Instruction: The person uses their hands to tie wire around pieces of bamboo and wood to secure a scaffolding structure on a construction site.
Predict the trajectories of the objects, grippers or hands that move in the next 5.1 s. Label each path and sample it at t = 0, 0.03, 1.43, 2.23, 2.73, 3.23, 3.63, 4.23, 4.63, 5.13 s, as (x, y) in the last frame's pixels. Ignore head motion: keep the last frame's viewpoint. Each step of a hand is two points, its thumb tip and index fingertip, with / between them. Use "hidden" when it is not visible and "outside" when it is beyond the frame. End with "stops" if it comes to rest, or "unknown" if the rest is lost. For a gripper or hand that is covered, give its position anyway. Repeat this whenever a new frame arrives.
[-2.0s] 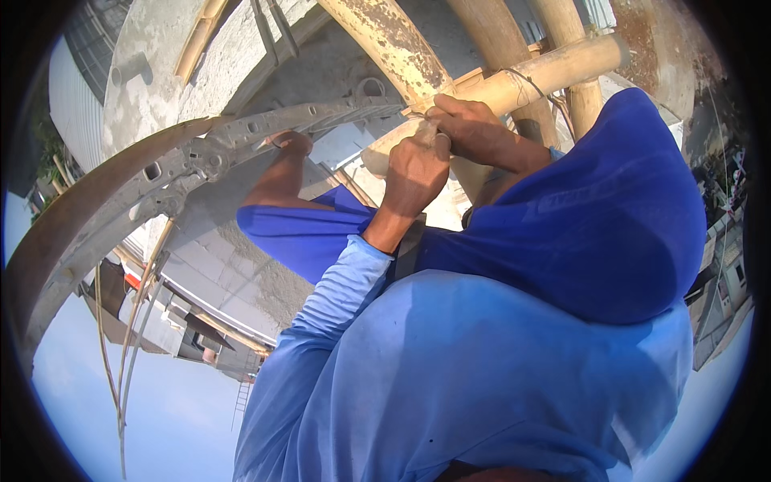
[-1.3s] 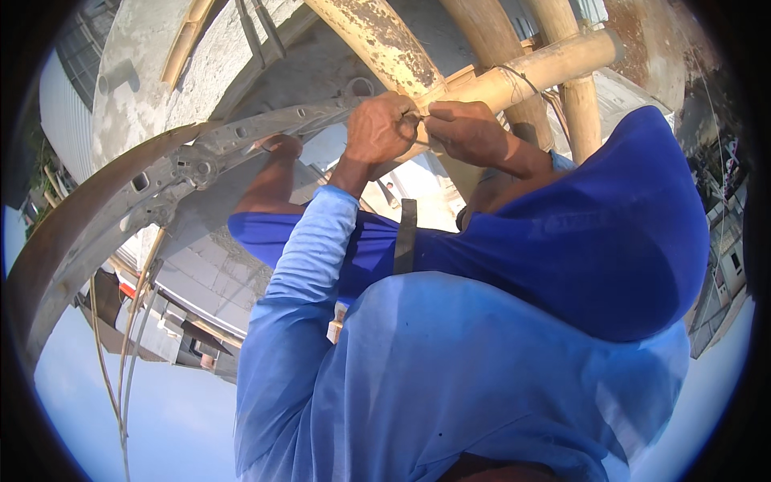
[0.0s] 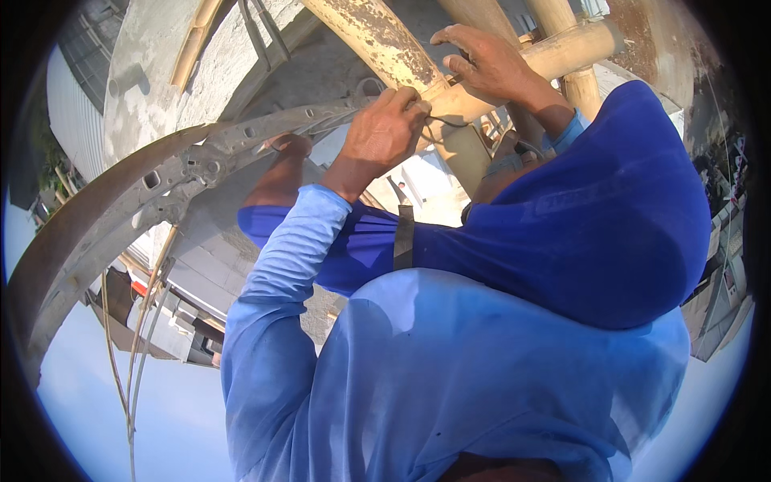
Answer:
long metal pincers: (261, 27) (261, 27) (252, 43) (384, 98) (395, 103) (389, 97) (376, 87) (372, 89) (365, 81) (369, 71)
left hand: (417, 126)/(423, 114) (418, 126)/(421, 114) (259, 100)/(260, 96) (340, 130)/(337, 117) (356, 173)/(328, 175) (374, 127)/(341, 126) (345, 96)/(311, 88) (343, 104)/(310, 95) (347, 27)/(305, 19) outside/(318, 3)
right hand: (451, 59)/(439, 38) (456, 60)/(445, 41) (458, 61)/(456, 46) (399, 84)/(380, 87) (406, 81)/(393, 95) (401, 88)/(382, 93) (395, 84)/(377, 82) (395, 100)/(377, 86) (383, 123)/(380, 85) (391, 97)/(379, 45)

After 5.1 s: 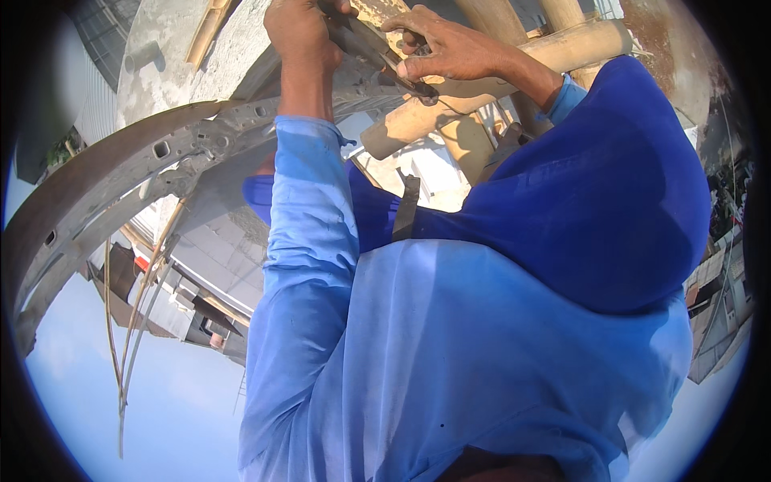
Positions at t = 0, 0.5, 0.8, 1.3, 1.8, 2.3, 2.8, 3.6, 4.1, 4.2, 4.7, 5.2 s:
long metal pincers: (379, 55) (375, 63) (359, 65) (371, 71) (358, 82) (359, 62) hidden hidden (425, 85) (397, 52) (383, 63) (364, 67)
piece of tie wire: (448, 106) (447, 108) (447, 110) (447, 111) (451, 109) (452, 110) (431, 105) (436, 105) (439, 105) (432, 106) (430, 107) (441, 106)
left hand: outside (350, 13)/(331, 7) (316, 33)/(300, 23) (302, 26)/(312, 33) (266, 56)/(285, 64) (283, 20)/(299, 22) outside (573, 81)/(566, 70) outside outside (345, 2)/outside (310, 27)/(310, 22)
right hand: (398, 80)/(391, 31) (368, 89)/(361, 49) (365, 101)/(355, 46) (371, 104)/(363, 35) (369, 101)/(361, 46) (366, 90)/(363, 47) (376, 83)/(370, 53) (480, 88)/(480, 54) (397, 69)/(392, 52) (394, 85)/(381, 73) (426, 78)/(392, 14) (385, 97)/(379, 49)

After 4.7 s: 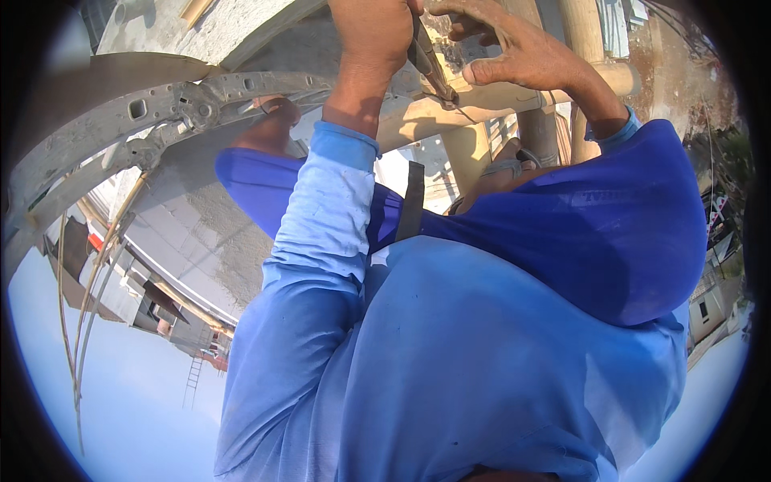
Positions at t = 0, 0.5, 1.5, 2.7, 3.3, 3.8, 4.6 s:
long metal pincers: (424, 54) (388, 54) (349, 51) (352, 62) (397, 25) (360, 28) (396, 34)
piece of tie wire: (455, 108) (458, 108) hidden (449, 98) hidden hidden (442, 101)
left hand: outside outside (317, 24)/(320, 25) (292, 35)/(305, 22) outside outside outside
right hand: (464, 79)/(438, 8) (401, 90)/(400, 40) (364, 68)/(370, 53) (363, 92)/(356, 88) (379, 49)/(401, 14) (370, 47)/(378, 33) (382, 62)/(380, 54)

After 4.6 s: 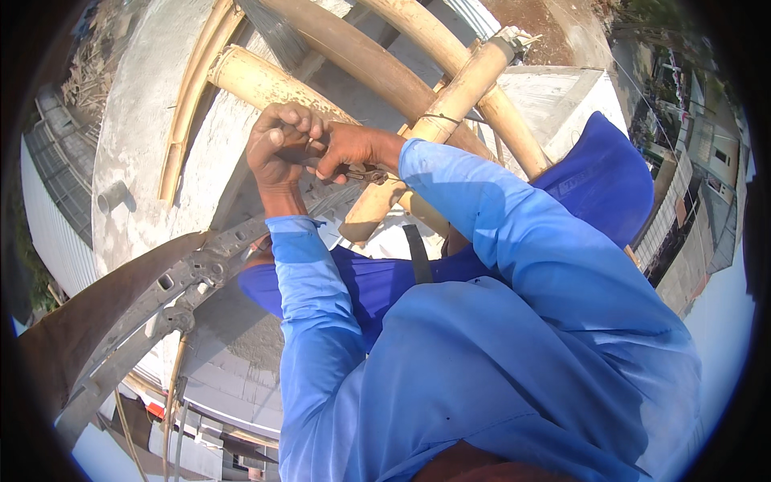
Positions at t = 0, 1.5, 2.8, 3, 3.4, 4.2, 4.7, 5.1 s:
long metal pincers: (316, 154) (316, 140) (336, 107) (297, 70) (431, 70) (542, 97) (520, 169) (546, 162)
left hand: (272, 135)/(293, 116) (283, 101)/(296, 89) (206, 100)/(230, 99) (206, 30)/(239, 25) (355, 120)/(335, 114) (382, 183)/(361, 159) (384, 79)/(370, 69) (490, 139)/(478, 118)
right hand: (320, 176)/(317, 171) (314, 162)/(307, 156) (334, 70)/(321, 58) (297, 88)/(291, 83) (444, 26)/(442, 28) (547, 119)/(542, 117) (527, 192)/(524, 183) (584, 181)/(565, 178)

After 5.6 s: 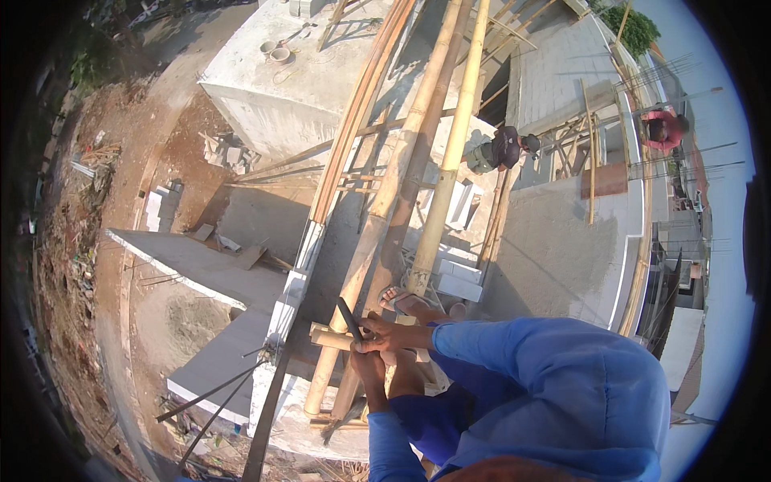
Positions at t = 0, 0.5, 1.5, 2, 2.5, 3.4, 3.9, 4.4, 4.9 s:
long metal pincers: (353, 328) (346, 367) (332, 385) (338, 412) (361, 391) (426, 383) (436, 387) (381, 431) (345, 432)
left hand: (375, 343)/(367, 339) (363, 369)/(359, 367) (343, 394)/(345, 401) (351, 418)/(353, 424) (371, 406)/(372, 409) (438, 405)/(425, 395) (445, 403)/(432, 396) (394, 437)/(387, 435) (360, 432)/(356, 431)
right hand: (359, 342)/(360, 331) (470, 326)/(472, 324) (471, 349)/(472, 345) (475, 351)/(474, 348) (473, 351)/(471, 346) (427, 418)/(413, 378) (432, 424)/(420, 392) (511, 396)/(509, 391) (516, 398)/(517, 395)

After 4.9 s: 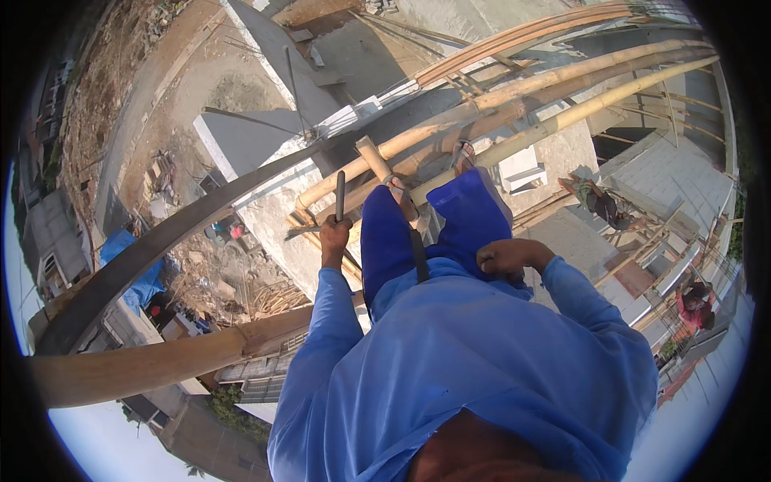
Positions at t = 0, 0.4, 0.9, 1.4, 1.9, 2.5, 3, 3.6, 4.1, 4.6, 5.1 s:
long metal pincers: (340, 211) (341, 211) (343, 185) (349, 192) stops
split bamboo slat: hidden (318, 244) (318, 244) (324, 253) (326, 259) (294, 241) (324, 229) (353, 201) (363, 186) (359, 170) (368, 165)
split bamboo slat: hidden hidden hidden hidden (341, 254) (341, 254) (341, 254) (326, 253) (329, 253) (332, 265) (340, 276)
left hand: (349, 220)/(343, 220) (355, 224)/(348, 229) (351, 195)/(342, 199) (349, 257)/(346, 270) (347, 277)/(343, 285) (336, 244)/(336, 255) (358, 227)/(361, 223) (345, 249)/(343, 253) (337, 262)/(339, 264) (339, 277)/(343, 281) (342, 289)/(346, 291)
right hand: (488, 268)/(488, 270) (404, 116)/(399, 114) (352, 136)/(345, 134) (389, 109)/(387, 105) (395, 106)/(392, 103) (357, 168)/(351, 164) (343, 201)/(340, 193) (365, 180)/(363, 177) (366, 151)/(362, 150) (367, 134)/(364, 132) (385, 133)/(375, 127)

